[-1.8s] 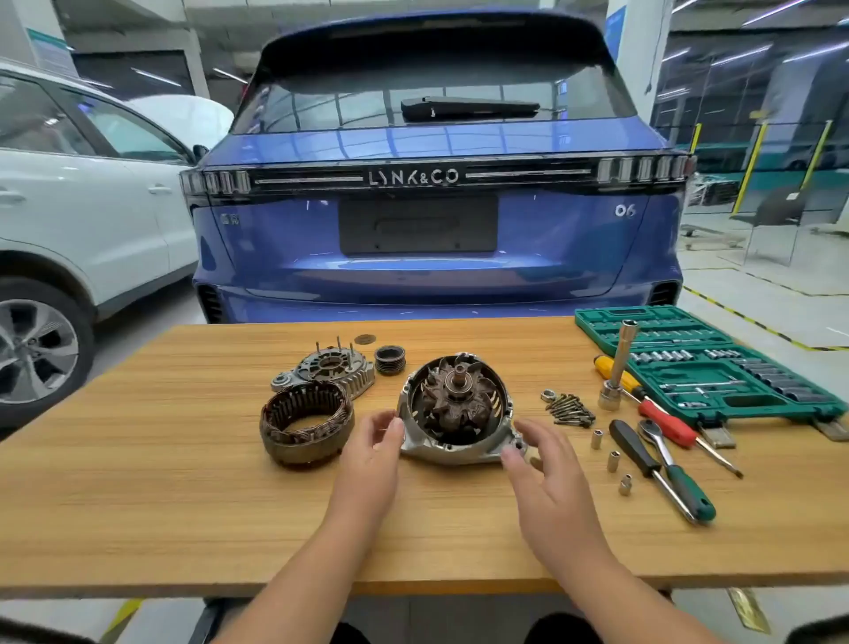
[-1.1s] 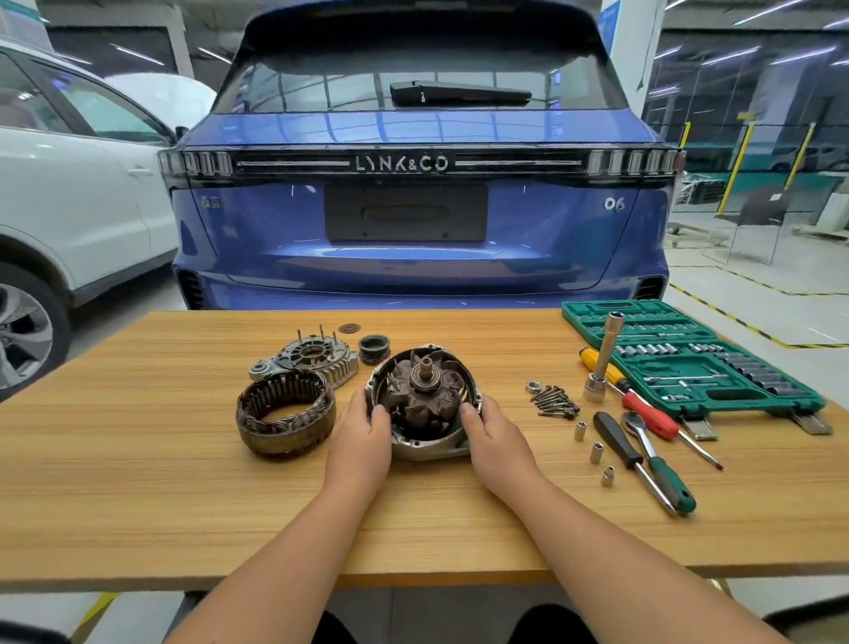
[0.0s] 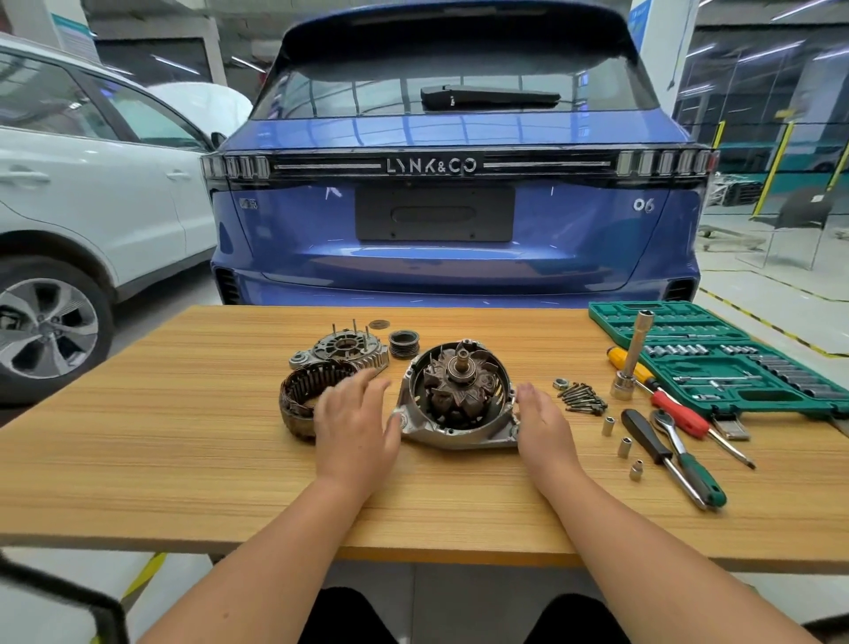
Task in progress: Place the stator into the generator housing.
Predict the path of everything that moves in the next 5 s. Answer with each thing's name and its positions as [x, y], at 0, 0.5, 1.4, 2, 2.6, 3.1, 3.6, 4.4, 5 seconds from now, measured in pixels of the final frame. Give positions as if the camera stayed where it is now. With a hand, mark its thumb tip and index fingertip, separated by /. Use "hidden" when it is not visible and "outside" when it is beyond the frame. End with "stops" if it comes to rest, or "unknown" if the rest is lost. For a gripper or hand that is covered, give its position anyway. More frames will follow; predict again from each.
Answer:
copper-wound stator ring: [312, 397] [325, 398] [467, 349] [459, 360] [459, 380] stops
left hand: [396, 418]/[382, 383] [358, 425]/[314, 416] [458, 313]/[419, 288] [422, 310]/[447, 320] [410, 312]/[421, 308] [409, 341]/[426, 348] [433, 374]/[416, 348] [434, 395]/[417, 359] [430, 394]/[416, 359]
right hand: [525, 380]/[512, 384] [531, 383]/[515, 406] [521, 321]/[491, 308] [505, 332]/[482, 318] [510, 331]/[502, 322] [496, 349]/[491, 342] [486, 370]/[493, 345] [474, 397]/[504, 353] [472, 397]/[501, 354]

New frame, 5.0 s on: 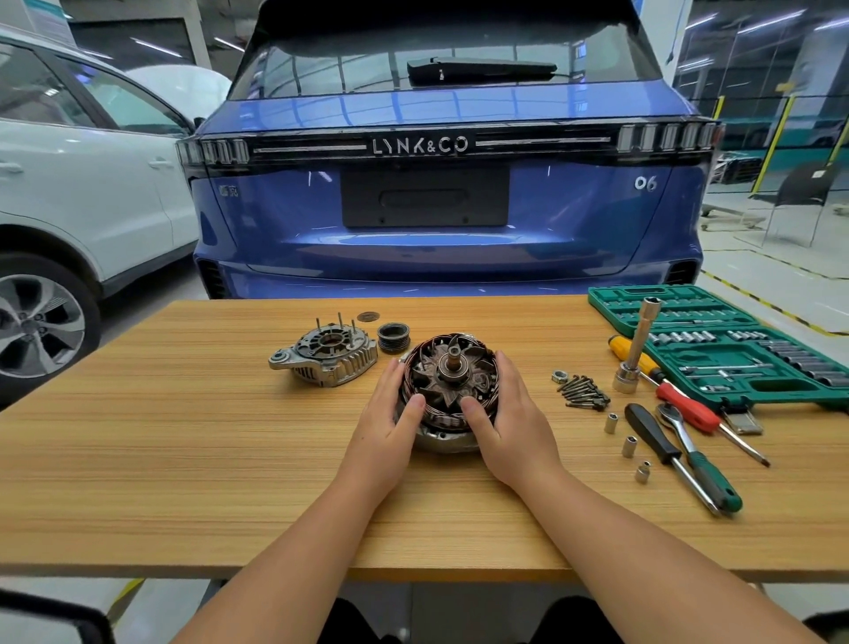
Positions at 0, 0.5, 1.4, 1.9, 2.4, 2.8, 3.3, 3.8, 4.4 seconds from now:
copper-wound stator ring: [450, 385] [450, 386] [449, 384] [454, 385] [453, 386] [455, 401] [455, 431] [459, 419] [462, 396]
left hand: [420, 395]/[405, 356] [330, 377]/[329, 374] [329, 354]/[328, 373] [428, 332]/[430, 370] [414, 336]/[424, 360] [411, 349]/[421, 365] [418, 390]/[409, 357] [434, 397]/[402, 355] [439, 378]/[394, 349]
right hand: [465, 398]/[497, 349] [467, 399]/[498, 349] [464, 397]/[495, 350] [479, 334]/[476, 369] [494, 337]/[483, 388] [509, 361]/[488, 380] [512, 398]/[500, 382] [509, 384]/[505, 362] [516, 351]/[520, 354]

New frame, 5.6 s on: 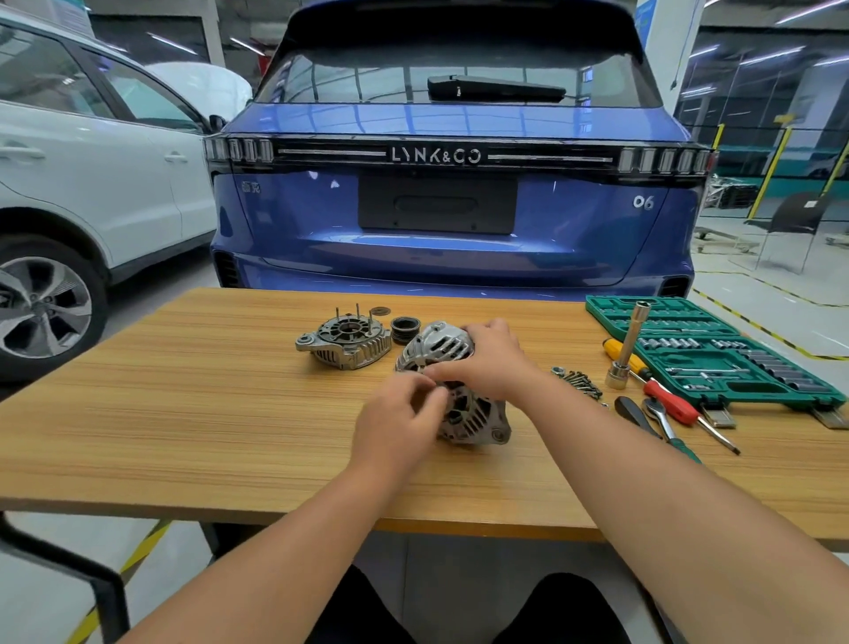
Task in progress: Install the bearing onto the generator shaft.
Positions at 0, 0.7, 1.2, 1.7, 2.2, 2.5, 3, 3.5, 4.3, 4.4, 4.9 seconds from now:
silver generator housing with rotor: [451, 385] [451, 387] [457, 393] [471, 391] [481, 385] [480, 384] [478, 385] [460, 383] stops
left hand: [443, 385]/[438, 385] [431, 354]/[429, 345] [431, 338]/[432, 350] [464, 324]/[443, 366] [478, 324]/[443, 362] [473, 323]/[446, 365] [470, 337]/[450, 359] [423, 348]/[424, 365] [431, 342]/[426, 358] [429, 357]/[435, 371] [425, 384]/[411, 364]
right hand: [420, 368]/[453, 334] [440, 358]/[453, 334] [444, 337]/[458, 353] [472, 328]/[483, 349] [488, 327]/[493, 355] [490, 335]/[488, 351] [507, 362]/[502, 364] [475, 337]/[478, 344] [490, 349]/[493, 349] [499, 357]/[493, 355] [511, 374]/[507, 368]

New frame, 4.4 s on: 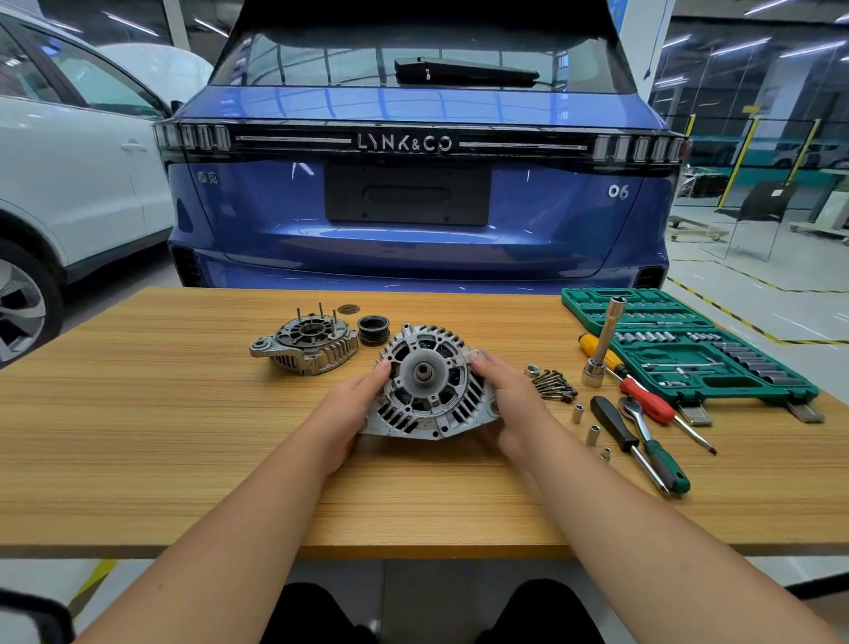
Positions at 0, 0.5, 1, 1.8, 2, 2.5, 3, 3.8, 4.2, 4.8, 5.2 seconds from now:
black pulley-shaped bearing: [374, 329] [374, 329] [374, 329] [374, 329] [374, 328] [375, 336] [365, 349] [434, 359] stops
left hand: [391, 362]/[400, 376] [388, 391]/[375, 368] [392, 383]/[374, 361] [353, 348]/[360, 327] [350, 354]/[366, 314] [353, 360]/[370, 337] [369, 352]/[359, 362] [442, 386]/[419, 373] [436, 394]/[418, 374] [443, 383]/[429, 320] [438, 371]/[411, 309]
right hand: [467, 359]/[462, 357] [481, 376]/[477, 369] [487, 368]/[480, 366] [502, 359]/[482, 364] [513, 356]/[482, 370] [511, 355]/[479, 363] [505, 355]/[476, 361] [488, 366]/[470, 373] [487, 367]/[469, 375] [486, 368]/[469, 369] [468, 356]/[470, 359]

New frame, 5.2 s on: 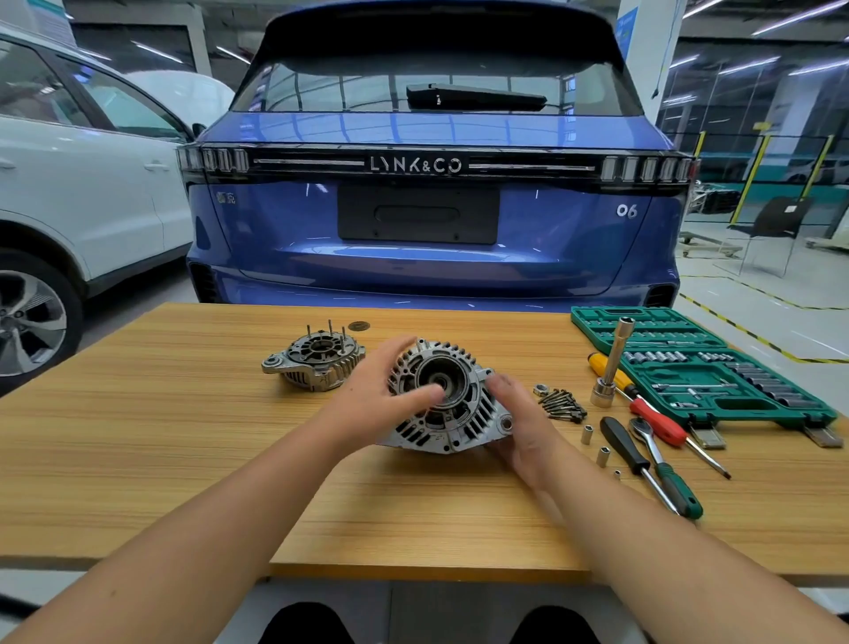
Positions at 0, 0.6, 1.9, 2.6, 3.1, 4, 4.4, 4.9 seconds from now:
silver hex nut: [541, 390] [541, 390] [541, 390] [512, 363] [486, 339] hidden hidden hidden
left hand: [446, 391]/[420, 329] [426, 377]/[406, 352] [424, 377]/[405, 355] [426, 376]/[403, 352] [417, 392]/[394, 383] [421, 395]/[400, 386] [421, 395]/[395, 387] [420, 414]/[396, 388]
right hand: [476, 376]/[478, 378] [446, 370]/[463, 350] [516, 342]/[514, 350] [531, 387]/[524, 388] [484, 336]/[481, 322] [450, 391]/[440, 385] [452, 388]/[447, 388] [459, 384]/[453, 394]

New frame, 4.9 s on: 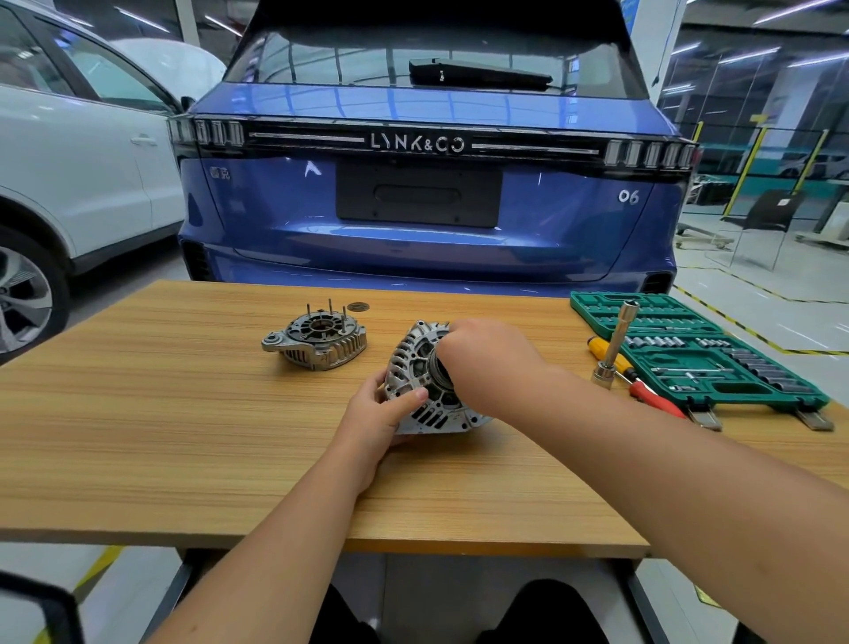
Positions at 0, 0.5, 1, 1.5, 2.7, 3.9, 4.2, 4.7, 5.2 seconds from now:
silver generator housing with rotor: [432, 381] [440, 381] [436, 380] [437, 380] [436, 381] [445, 380] stops
large socket with extension bar: [616, 343] [616, 343] [616, 343] [616, 343] [616, 343] [609, 357] [597, 345] [503, 329] [497, 366]
right hand: [466, 363]/[461, 372] [466, 343]/[460, 339] [452, 358]/[458, 356] [453, 359]/[466, 363] [453, 353]/[474, 368] [611, 328]/[608, 318] [600, 323]/[584, 315] [530, 309]/[517, 309] [535, 356]/[511, 348]

